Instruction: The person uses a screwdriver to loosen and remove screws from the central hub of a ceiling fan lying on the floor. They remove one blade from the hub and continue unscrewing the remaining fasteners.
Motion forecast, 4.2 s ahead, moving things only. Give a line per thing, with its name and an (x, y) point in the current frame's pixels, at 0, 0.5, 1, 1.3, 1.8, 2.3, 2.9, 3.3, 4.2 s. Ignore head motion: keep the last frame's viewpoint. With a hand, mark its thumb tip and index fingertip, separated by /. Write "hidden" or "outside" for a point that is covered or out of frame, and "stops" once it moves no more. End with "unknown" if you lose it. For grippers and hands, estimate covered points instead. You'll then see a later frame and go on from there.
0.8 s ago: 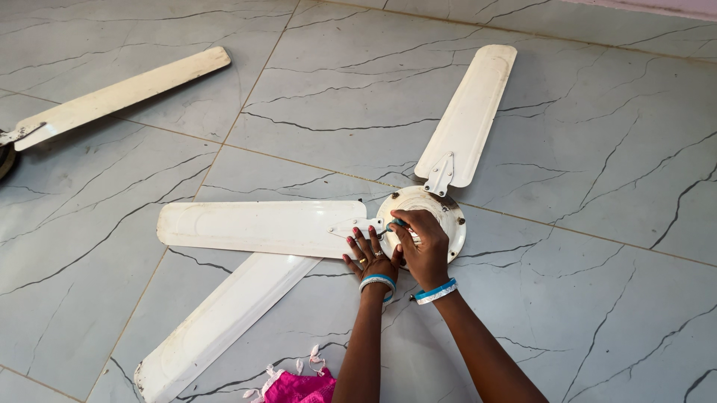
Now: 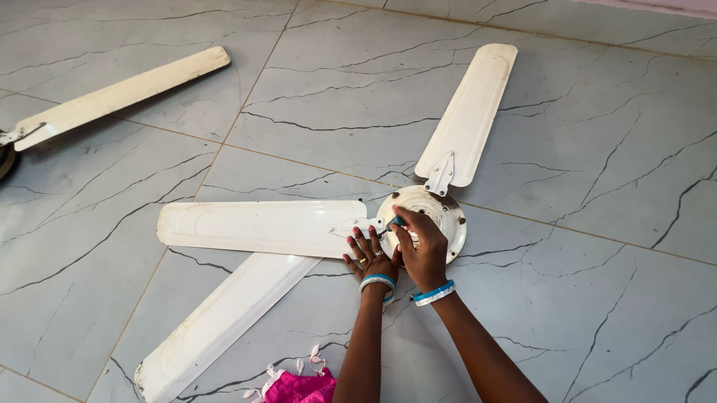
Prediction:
teal-handled screwdriver: (393, 225) (394, 227) (404, 223) (436, 217) (457, 218) (424, 222) stops
left hand: (399, 245)/(369, 227) (399, 246)/(369, 227) (401, 245)/(368, 228) (401, 245)/(367, 228) (398, 245)/(365, 229) (399, 245)/(366, 229) (400, 246)/(367, 229) (398, 247)/(366, 230) (391, 261)/(365, 232)
right hand: (393, 226)/(396, 208) (390, 228)/(394, 213) (412, 223)/(417, 206) (450, 217)/(458, 207) (479, 232)/(479, 228) (437, 241)/(447, 230) (430, 241)/(446, 222) (411, 241)/(414, 234) (375, 242)/(374, 237)

